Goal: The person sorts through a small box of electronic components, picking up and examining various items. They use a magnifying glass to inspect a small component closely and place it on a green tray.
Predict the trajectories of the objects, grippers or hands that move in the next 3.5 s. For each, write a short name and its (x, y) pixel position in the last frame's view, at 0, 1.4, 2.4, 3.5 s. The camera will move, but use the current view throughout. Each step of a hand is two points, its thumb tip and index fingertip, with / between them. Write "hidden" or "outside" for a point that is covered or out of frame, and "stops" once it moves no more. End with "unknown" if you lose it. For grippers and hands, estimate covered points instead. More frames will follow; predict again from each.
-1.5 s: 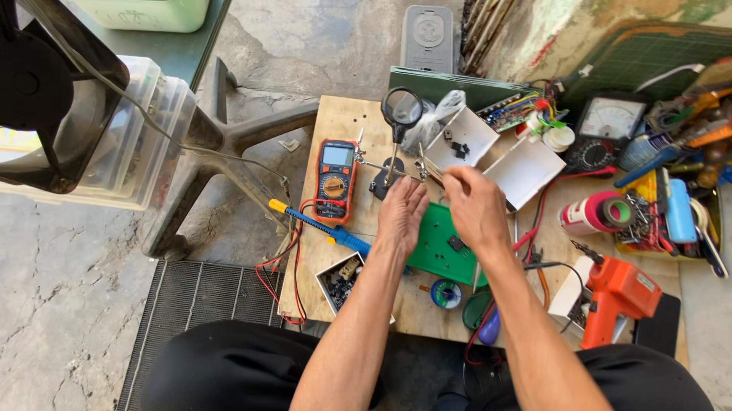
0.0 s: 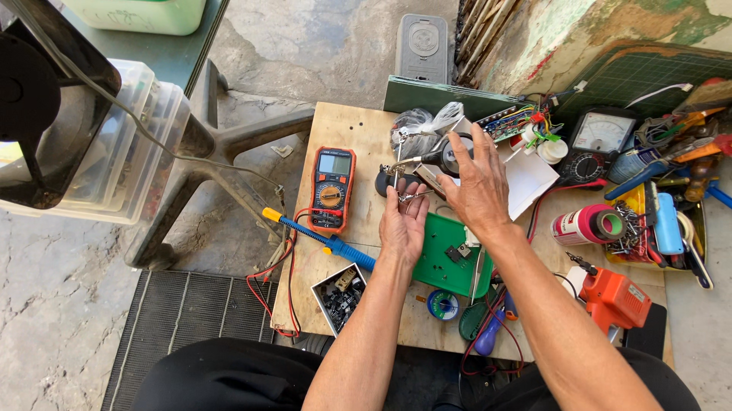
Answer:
left hand: (391, 186)/(403, 180) (398, 219)/(396, 226) stops
right hand: (444, 175)/(453, 134) (431, 251)/(432, 248) (407, 244)/(406, 243) (403, 245)/(405, 234)

